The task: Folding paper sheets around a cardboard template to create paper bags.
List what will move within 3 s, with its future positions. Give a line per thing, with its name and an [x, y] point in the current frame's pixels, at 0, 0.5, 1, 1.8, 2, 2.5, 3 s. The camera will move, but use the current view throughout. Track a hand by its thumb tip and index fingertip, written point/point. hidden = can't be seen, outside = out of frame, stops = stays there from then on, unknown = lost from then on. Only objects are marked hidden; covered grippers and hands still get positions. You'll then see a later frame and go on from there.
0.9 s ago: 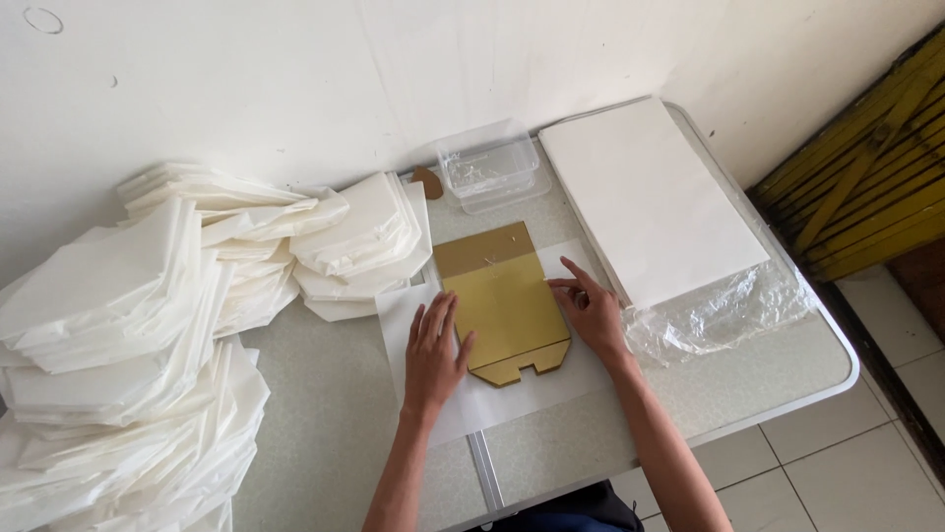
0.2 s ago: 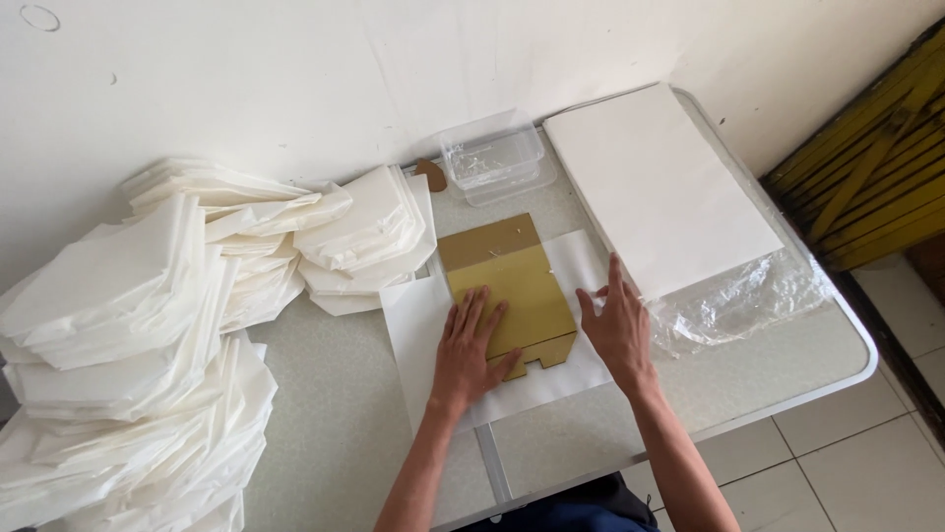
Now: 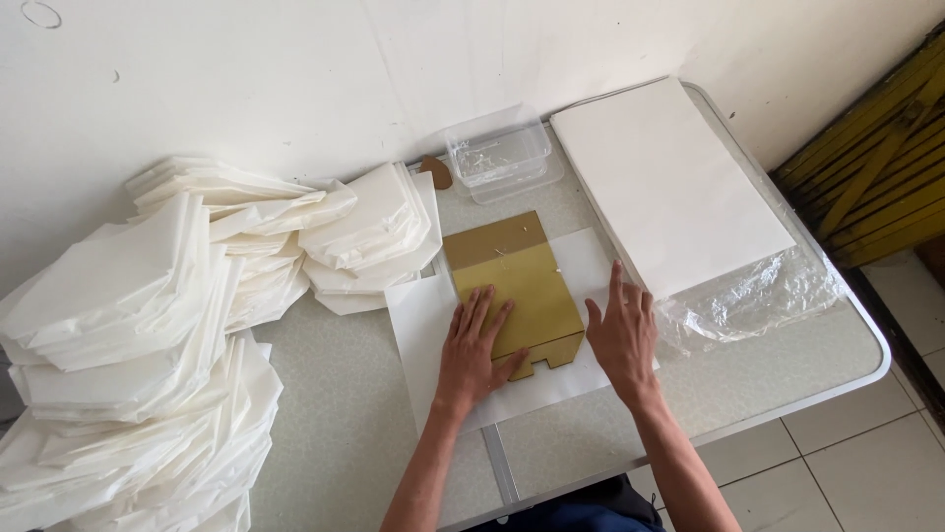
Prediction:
right hand: [592, 303]/[616, 264] [597, 279]/[630, 236] [605, 280]/[632, 232] [569, 298]/[581, 247] [536, 307]/[536, 259] [529, 312]/[520, 282] [528, 310]/[519, 274]

